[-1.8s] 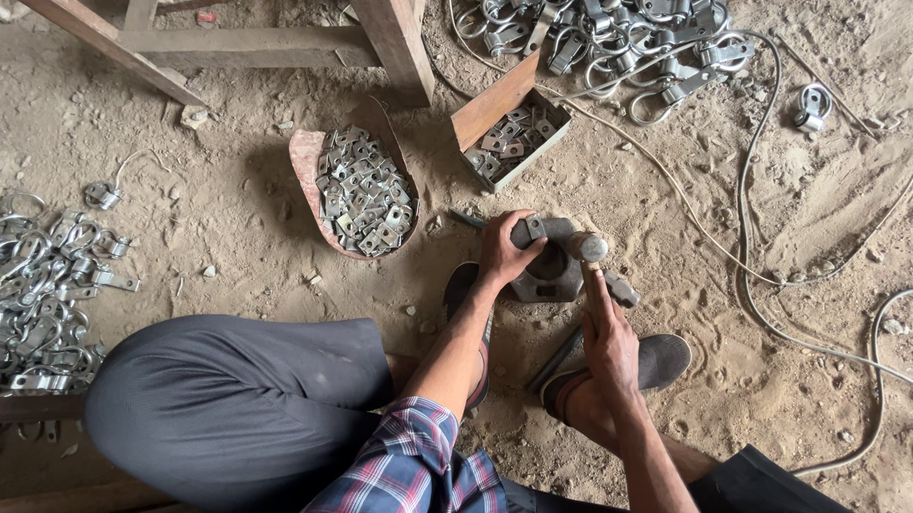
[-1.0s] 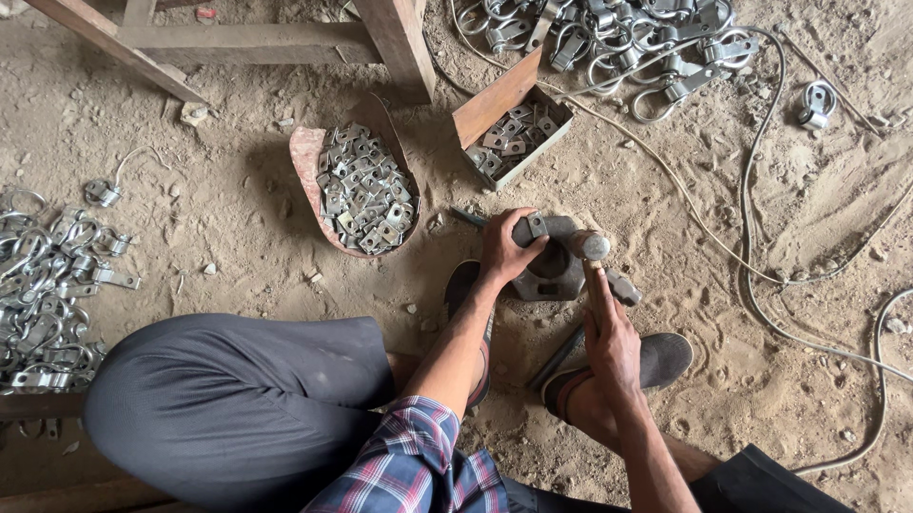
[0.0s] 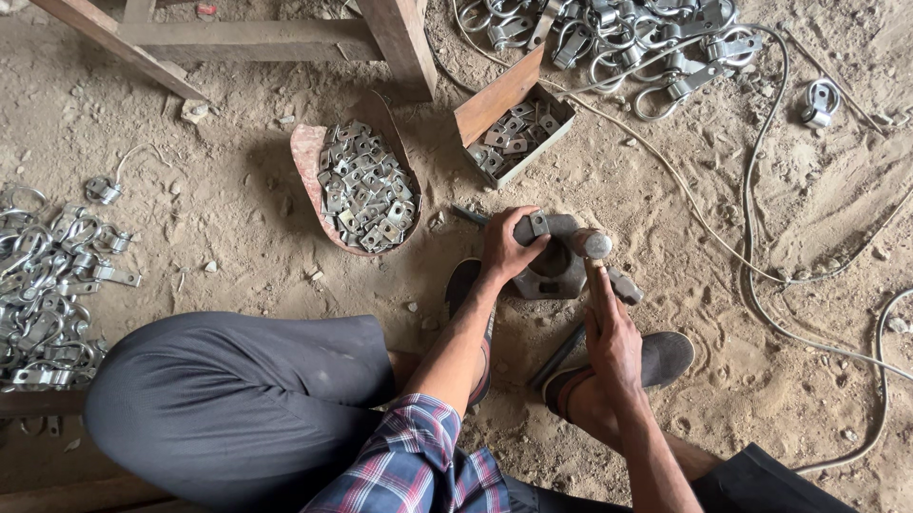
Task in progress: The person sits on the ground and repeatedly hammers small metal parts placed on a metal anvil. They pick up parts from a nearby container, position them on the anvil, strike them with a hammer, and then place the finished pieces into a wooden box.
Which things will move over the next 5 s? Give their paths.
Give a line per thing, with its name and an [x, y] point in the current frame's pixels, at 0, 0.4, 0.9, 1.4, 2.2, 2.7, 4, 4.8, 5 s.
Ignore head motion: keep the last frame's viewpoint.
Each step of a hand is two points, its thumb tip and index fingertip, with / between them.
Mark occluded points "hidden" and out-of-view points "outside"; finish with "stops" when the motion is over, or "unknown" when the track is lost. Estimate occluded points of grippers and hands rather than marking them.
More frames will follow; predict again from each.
hammer with wooden handle: [599, 276] [596, 275] [590, 275] [581, 260] [580, 280] [564, 295] stops
small metal bracket with hole: [539, 224] [540, 225] [536, 224] [534, 220] [517, 215] [521, 217] [531, 228] stops
left hand: [546, 237]/[536, 209] [548, 237]/[534, 210] [541, 238]/[532, 212] [529, 215]/[526, 204] [510, 211]/[511, 211] [513, 212]/[514, 211] [526, 223]/[520, 221] stops
right hand: [588, 311]/[606, 271] [587, 309]/[604, 269] [583, 307]/[597, 267] [576, 296]/[591, 257] [569, 310]/[590, 270] [616, 323]/[613, 321] [510, 476]/[495, 454] [509, 454]/[502, 441] [508, 453]/[507, 450]

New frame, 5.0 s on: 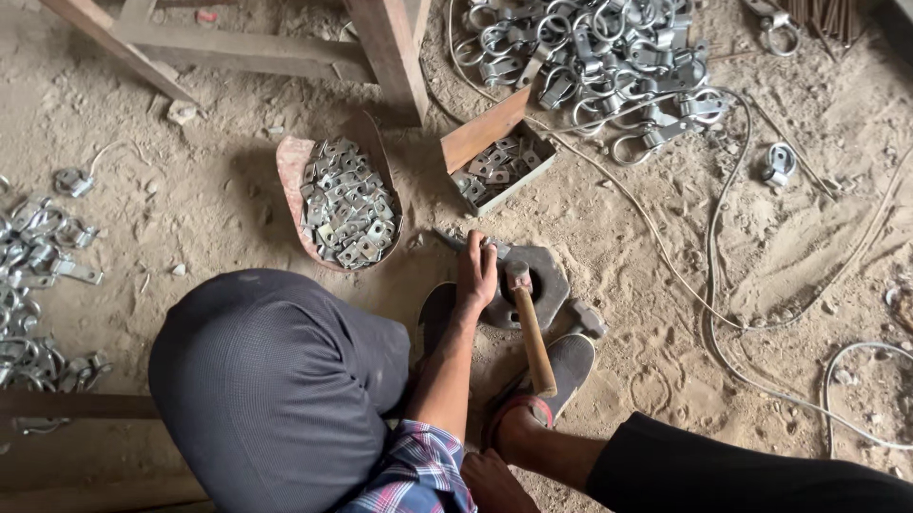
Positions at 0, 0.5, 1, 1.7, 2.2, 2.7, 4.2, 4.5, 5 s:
right hand: [466, 484]/[466, 480] [470, 487]/[473, 476] [470, 489]/[474, 479] [470, 495]/[477, 481] [478, 499]/[480, 479] [480, 500]/[483, 485] [522, 335]/[527, 302] stops

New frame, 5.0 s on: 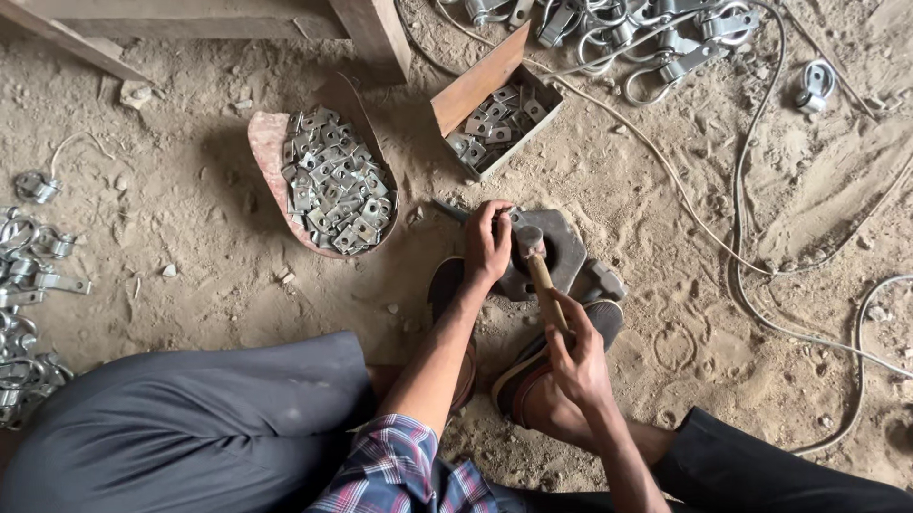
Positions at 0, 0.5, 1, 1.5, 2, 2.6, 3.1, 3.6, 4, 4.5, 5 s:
hammer with wooden handle: [544, 279] [544, 276] [538, 277] [537, 276] [545, 280] [568, 277] [576, 285] [580, 280] [579, 280] [577, 258] [543, 246]
small metal bracket with hole: [512, 217] [513, 217] [512, 215] [513, 216] [517, 222] [522, 222] [526, 228] stops
left hand: [505, 213]/[508, 206] [507, 214]/[504, 207] [503, 211]/[505, 205] [504, 211]/[506, 205] [516, 221]/[508, 203] [531, 237]/[519, 201] [536, 243]/[524, 211] [535, 239]/[527, 208] [511, 223]/[523, 206] [501, 225]/[511, 200] [500, 228]/[512, 211]
right hand: [550, 327]/[555, 289] [561, 325]/[560, 289] [549, 326]/[552, 294] [537, 318]/[545, 269] [544, 321]/[560, 283] [563, 325]/[582, 281] [562, 330]/[587, 288] [565, 321]/[588, 279] [566, 324]/[591, 285] [561, 298]/[580, 256] [536, 293]/[547, 243]

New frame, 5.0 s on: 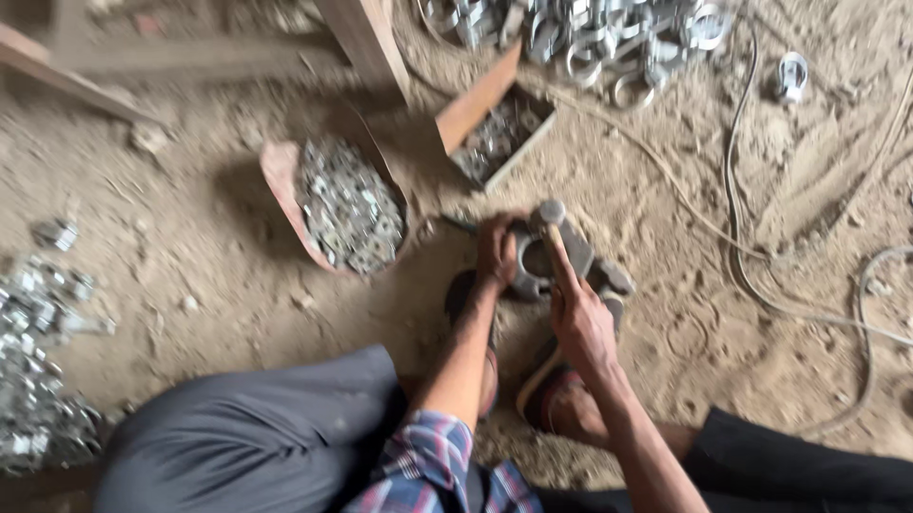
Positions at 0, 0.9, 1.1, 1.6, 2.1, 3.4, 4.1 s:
hammer with wooden handle: [556, 244] [595, 281] stops
left hand: [512, 231]/[523, 213] [518, 230]/[528, 211] [518, 230]/[527, 211] [519, 231]/[529, 211] [516, 231]/[527, 212] [517, 230]/[529, 213] [557, 236]/[537, 202]
right hand: [554, 290]/[562, 240] [589, 320]/[608, 281] [592, 321]/[611, 281] [592, 320]/[612, 281] [591, 320]/[611, 282] [594, 321]/[612, 282] [591, 315]/[610, 277]

